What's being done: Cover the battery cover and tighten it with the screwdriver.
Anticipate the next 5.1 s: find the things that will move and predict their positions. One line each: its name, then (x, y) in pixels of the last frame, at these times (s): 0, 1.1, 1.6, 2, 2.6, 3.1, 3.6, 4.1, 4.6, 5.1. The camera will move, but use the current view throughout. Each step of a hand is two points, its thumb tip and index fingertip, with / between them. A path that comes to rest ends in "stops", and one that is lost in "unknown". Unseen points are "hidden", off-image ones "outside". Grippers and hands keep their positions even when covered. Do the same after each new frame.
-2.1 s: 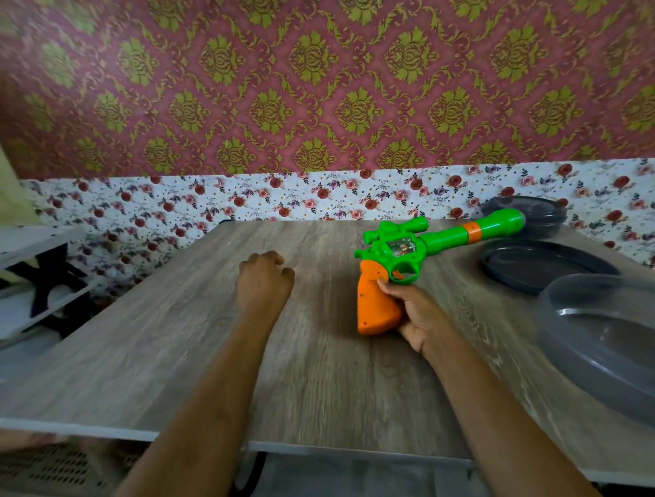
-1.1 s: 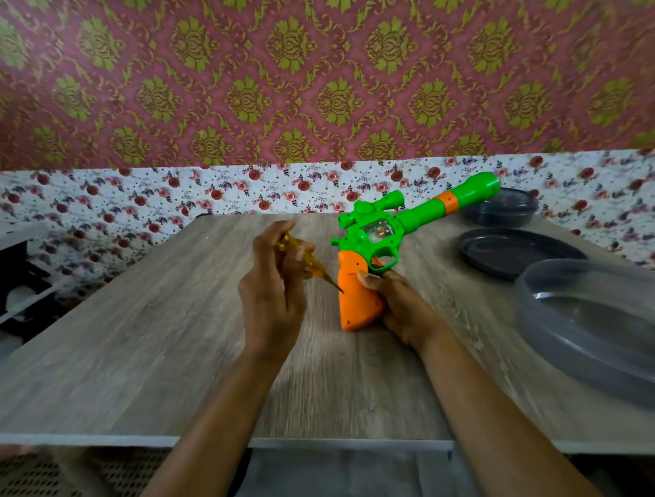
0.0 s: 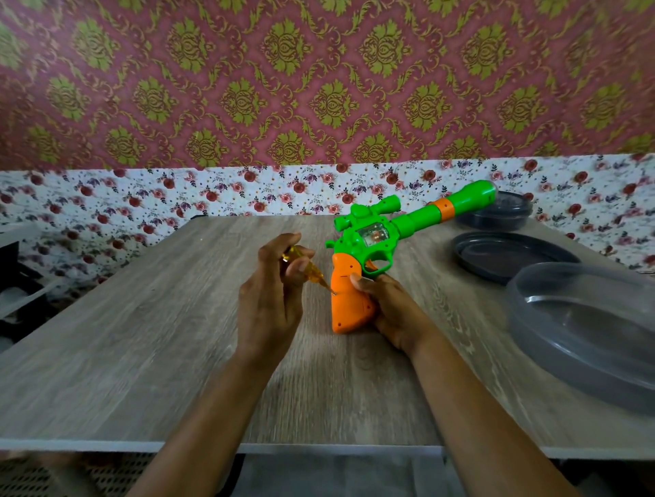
left hand: (303, 254)/(294, 233) (303, 253)/(294, 226) (291, 250)/(290, 221) (300, 252)/(295, 230) (298, 256)/(304, 222) (301, 255)/(300, 227) (302, 255)/(300, 226) (309, 259)/(310, 223) stops

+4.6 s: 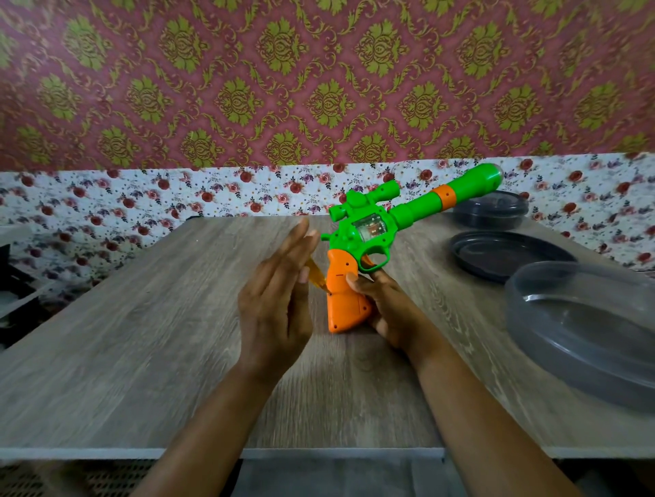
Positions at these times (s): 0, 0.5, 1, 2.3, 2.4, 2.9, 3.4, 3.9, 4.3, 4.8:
yellow screwdriver: (315, 273) (318, 270) (314, 269) (310, 273) (309, 272) (304, 264) (307, 264) (311, 264) (312, 264) (313, 270)
left hand: (304, 262)/(309, 228) (300, 264)/(311, 228) (302, 259)/(302, 222) (302, 259)/(308, 235) (301, 260)/(310, 231) (290, 257)/(295, 219) (289, 260)/(296, 223) (296, 256)/(304, 230) (298, 258)/(306, 228) (299, 261)/(311, 233)

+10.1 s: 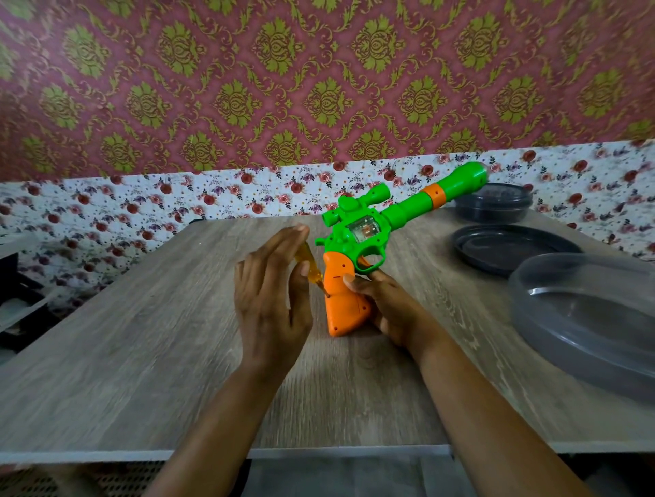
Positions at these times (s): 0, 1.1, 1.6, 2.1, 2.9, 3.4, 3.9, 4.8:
yellow screwdriver: (309, 265) (309, 265) (311, 270) (311, 275) (316, 282) (315, 280) (317, 281) (312, 273)
left hand: (303, 260)/(299, 227) (293, 258)/(300, 226) (297, 260)/(310, 239) (300, 257)/(300, 228) (306, 258)/(306, 243) (304, 258)/(308, 239) (306, 256)/(308, 237) (304, 257)/(303, 222)

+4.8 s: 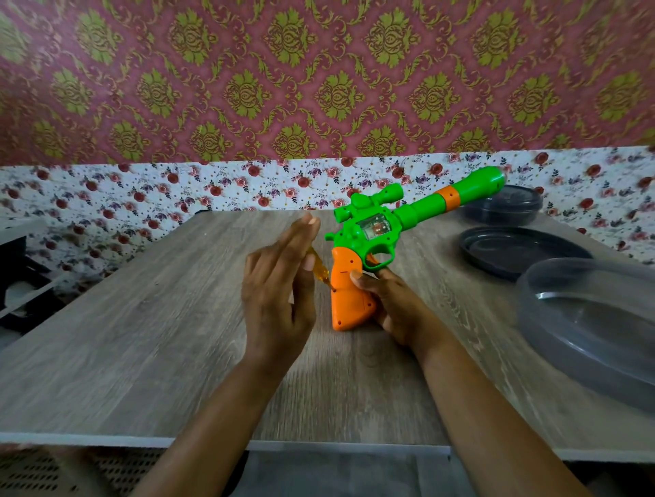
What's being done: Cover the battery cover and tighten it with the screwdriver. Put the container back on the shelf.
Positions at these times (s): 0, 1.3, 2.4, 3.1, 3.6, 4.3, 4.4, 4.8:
green and orange toy gun: (376, 226) (355, 252) (352, 272) (302, 265) (178, 254) (193, 248) stops
yellow screwdriver: (319, 267) (295, 258) (315, 292) (280, 289) (153, 275) (59, 318) (83, 321) (400, 251)
left hand: (311, 251)/(312, 216) (312, 255)/(300, 228) (336, 291)/(328, 278) (296, 295)/(295, 274) (161, 274)/(158, 250) (145, 252)/(142, 242) (177, 247)/(173, 235) (402, 248)/(416, 238)
right hand: (348, 274)/(344, 256) (331, 288)/(328, 281) (362, 280)/(375, 265) (306, 278)/(316, 247) (186, 264)/(196, 240) (234, 306)/(240, 276) (264, 322)/(268, 294) (549, 296)/(539, 258)

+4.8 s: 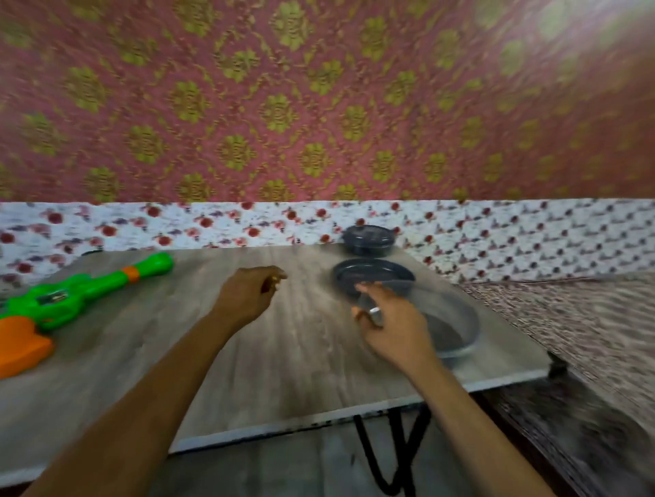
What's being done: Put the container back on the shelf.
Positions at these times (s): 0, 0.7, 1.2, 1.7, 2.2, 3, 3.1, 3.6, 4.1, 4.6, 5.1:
yellow screwdriver: (272, 283) (303, 293) (247, 204) (228, 308) (253, 305) (256, 328) (258, 328) (256, 326) (260, 332) (263, 323) (231, 279)
translucent grey round container: (435, 320) (388, 339) (352, 325) (337, 341) (327, 351) (326, 362) (329, 363) (329, 361) (331, 357) (334, 349) (297, 337)
dark grey round lid: (372, 275) (360, 275) (288, 211) (290, 287) (329, 297) (329, 301) (331, 301) (330, 301) (329, 300) (327, 290) (283, 259)
left hand: (273, 281)/(284, 273) (347, 292)/(345, 287) (265, 197)/(268, 210) (237, 275)/(247, 274) (284, 274)/(277, 289) (294, 285)/(290, 297) (295, 286)/(291, 296) (288, 283)/(285, 294) (302, 296)/(291, 301) (297, 287)/(281, 288) (258, 250)/(251, 256)
right hand: (352, 306)/(353, 283) (458, 318)/(465, 301) (396, 301)/(415, 286) (368, 293)/(382, 283) (393, 280)/(371, 295) (364, 295)/(365, 301) (364, 294)/(365, 299) (365, 291)/(363, 294) (348, 300)/(366, 293) (345, 294)/(361, 283) (304, 245)/(309, 244)

